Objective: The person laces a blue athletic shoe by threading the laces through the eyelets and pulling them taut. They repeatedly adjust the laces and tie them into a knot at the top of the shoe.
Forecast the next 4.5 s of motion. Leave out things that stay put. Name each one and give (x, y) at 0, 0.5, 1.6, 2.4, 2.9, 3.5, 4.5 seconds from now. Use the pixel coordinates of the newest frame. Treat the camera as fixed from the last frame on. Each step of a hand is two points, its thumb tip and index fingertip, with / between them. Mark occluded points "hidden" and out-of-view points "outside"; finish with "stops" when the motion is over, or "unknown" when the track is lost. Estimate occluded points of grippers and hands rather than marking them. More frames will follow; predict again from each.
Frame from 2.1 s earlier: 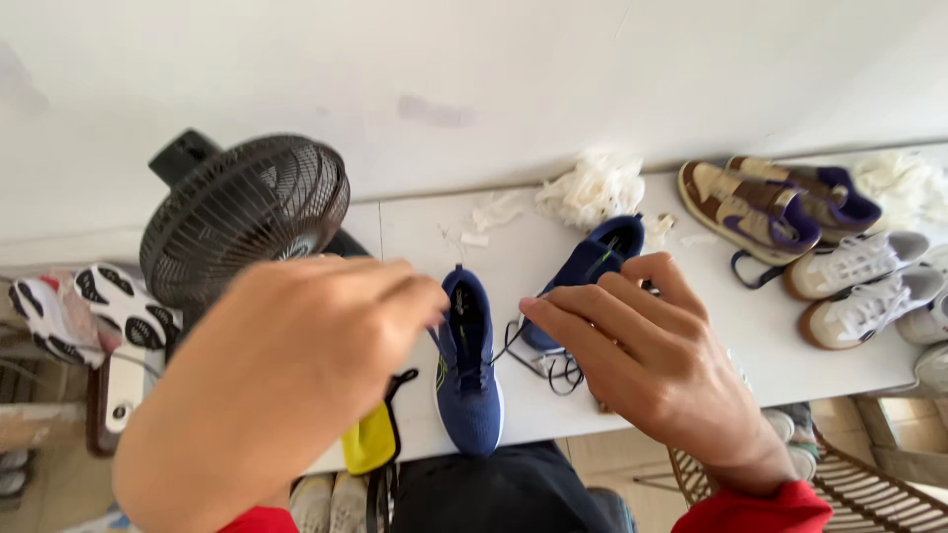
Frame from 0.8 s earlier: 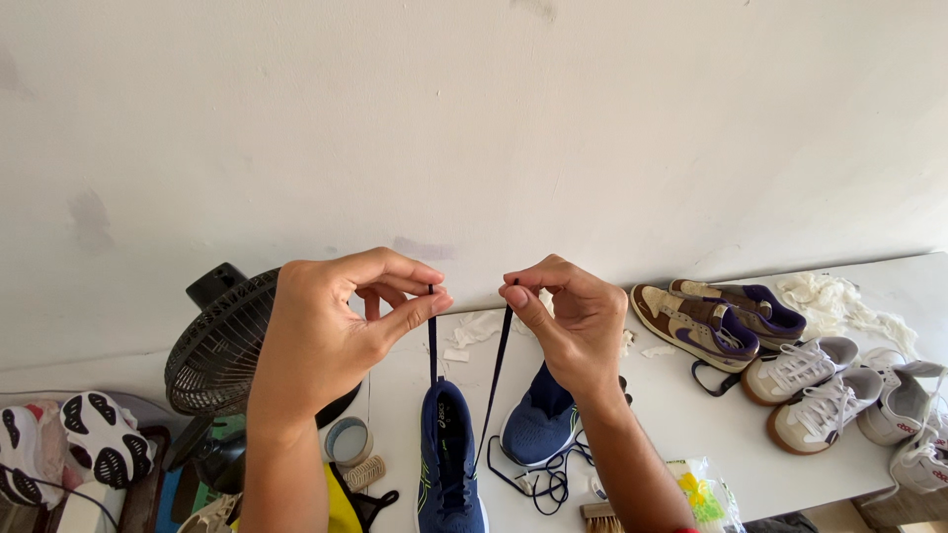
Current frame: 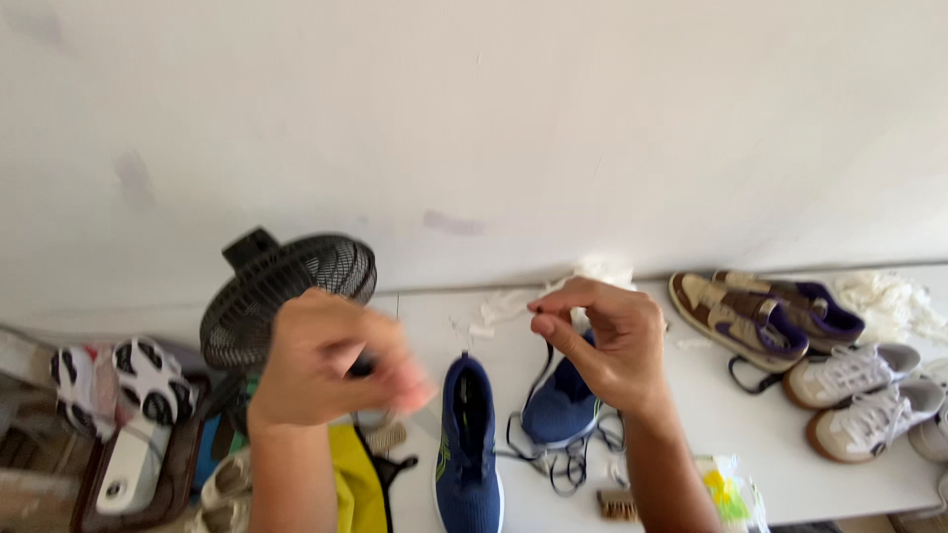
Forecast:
navy shoelace: (539, 370) (471, 469) (484, 476) stops
left hand: (426, 397)/(407, 385) (441, 496)/(430, 429) (475, 490)/(471, 476) (476, 492)/(469, 487) (487, 503)/(483, 449) (478, 508)/(477, 455) (489, 460)/(468, 453)
right hand: (524, 317)/(532, 309) (478, 476)/(468, 448) (507, 496)/(500, 471) (505, 491)/(487, 452) (502, 482)/(498, 482) (496, 471)/(494, 469) (505, 482)/(509, 475)

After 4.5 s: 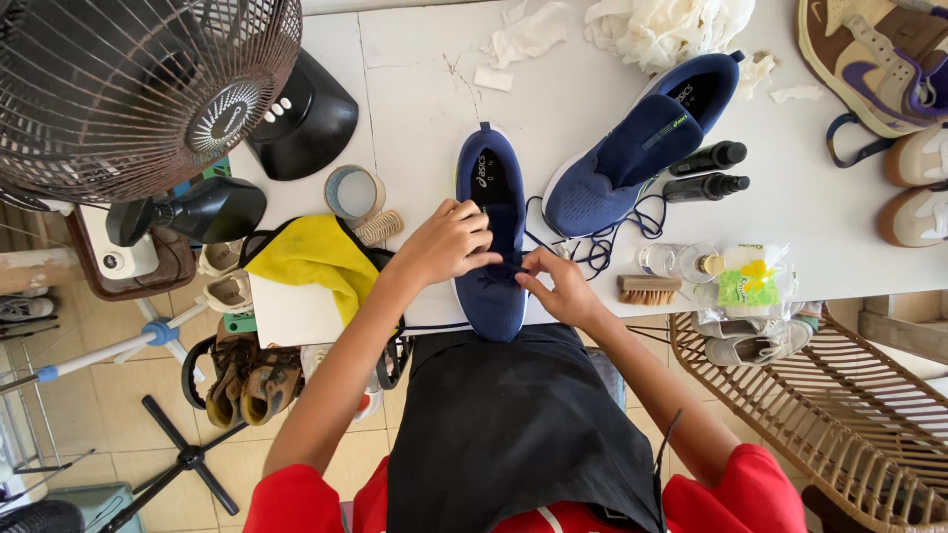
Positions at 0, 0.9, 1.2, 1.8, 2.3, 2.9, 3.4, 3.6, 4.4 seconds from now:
navy shoelace: (498, 272) (490, 272) (490, 271) (604, 475) (734, 456) (814, 471) (862, 456) (883, 459) (805, 387)
left hand: (502, 259)/(476, 251) (449, 255)/(437, 276) (414, 303)/(421, 321) (350, 429)/(407, 530) unknown
right hand: (519, 278)/(524, 270) (519, 254)/(520, 267) (526, 261)/(523, 266) (745, 387)/(739, 409) (876, 213)/(928, 201) outside outside outside outside

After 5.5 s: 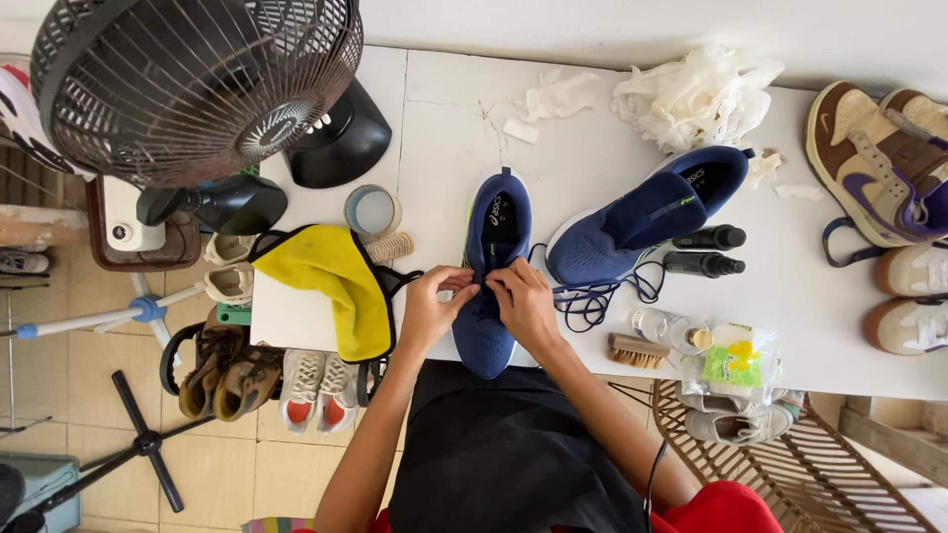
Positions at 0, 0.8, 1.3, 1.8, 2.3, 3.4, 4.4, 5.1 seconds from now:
navy shoelace: (486, 299) (467, 290) (445, 327) (464, 311) (483, 303) (465, 302) (472, 313) (478, 315)
left hand: (479, 287)/(473, 272) (460, 269)/(461, 266) (392, 363)/(423, 361) (417, 317)/(401, 325) (471, 291)/(456, 286) (455, 295)/(451, 274) (461, 365)/(489, 323) (475, 352)/(491, 321)
right hand: (488, 280)/(490, 281) (465, 280)/(471, 272) (467, 300)/(484, 293) (489, 304)/(499, 292) (485, 266)/(484, 260) (460, 315)/(475, 313) (458, 347)/(461, 367) (484, 332)/(489, 344)

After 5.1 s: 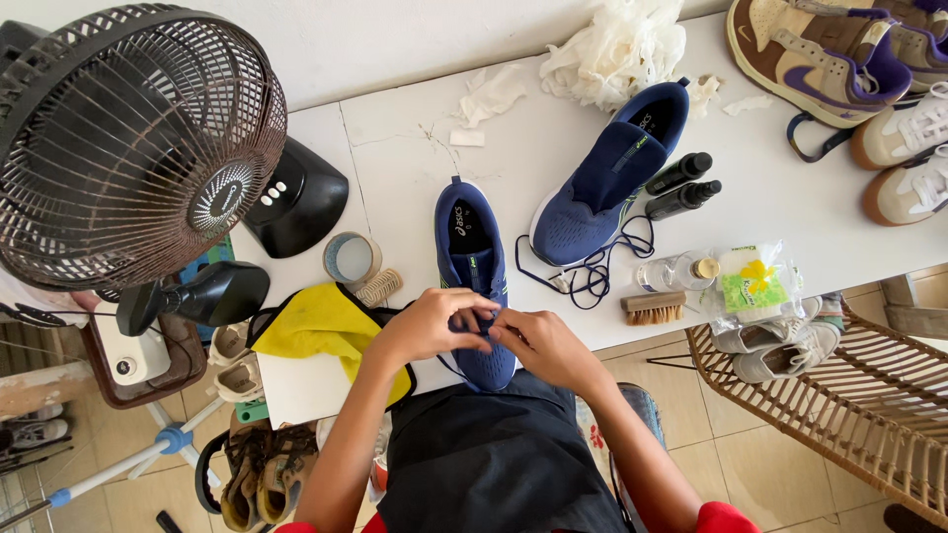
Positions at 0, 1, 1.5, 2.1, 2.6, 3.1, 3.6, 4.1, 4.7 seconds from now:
navy shoelace: (481, 317) (487, 283) (486, 296) (484, 304) (488, 307) (493, 307) (536, 330) (478, 320) (483, 315)
left hand: (490, 354)/(496, 318) (486, 268)/(483, 276) (493, 276)/(490, 276) (490, 280)/(486, 288) (494, 282)/(487, 285) (480, 280)/(491, 262) (479, 263)/(466, 271) (461, 332)/(444, 312) (468, 310)/(467, 307)
right hand: (493, 330)/(501, 341) (511, 263)/(497, 255) (502, 289)/(506, 273) (498, 285)/(497, 275) (501, 287)/(502, 278) (631, 265)/(627, 265) (647, 400)/(645, 410) (501, 295)/(510, 309) (516, 289)/(517, 299)

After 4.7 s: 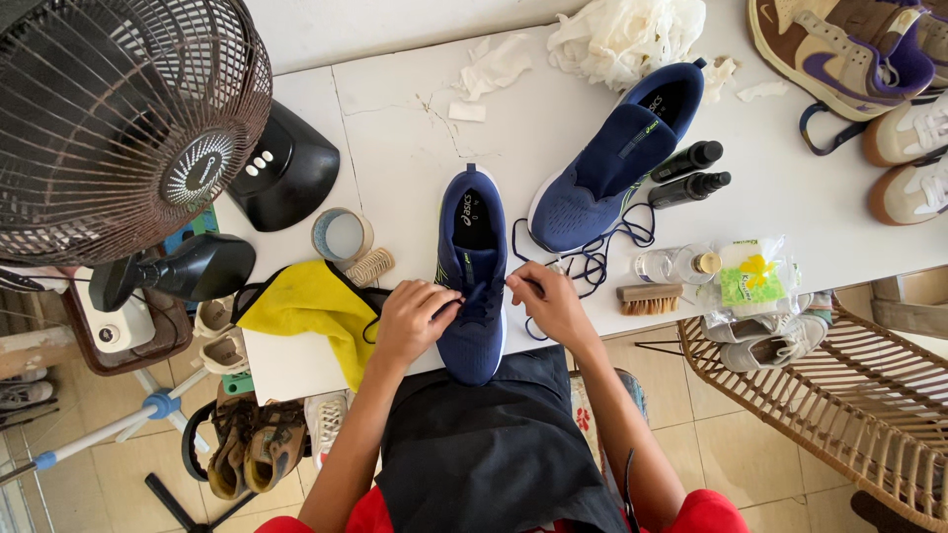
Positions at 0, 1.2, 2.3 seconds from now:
left hand: (461, 299)/(460, 296) (490, 261)/(475, 271) (476, 243)/(474, 254)
right hand: (511, 279)/(512, 289) (502, 282)/(494, 279) (514, 275)/(518, 280)

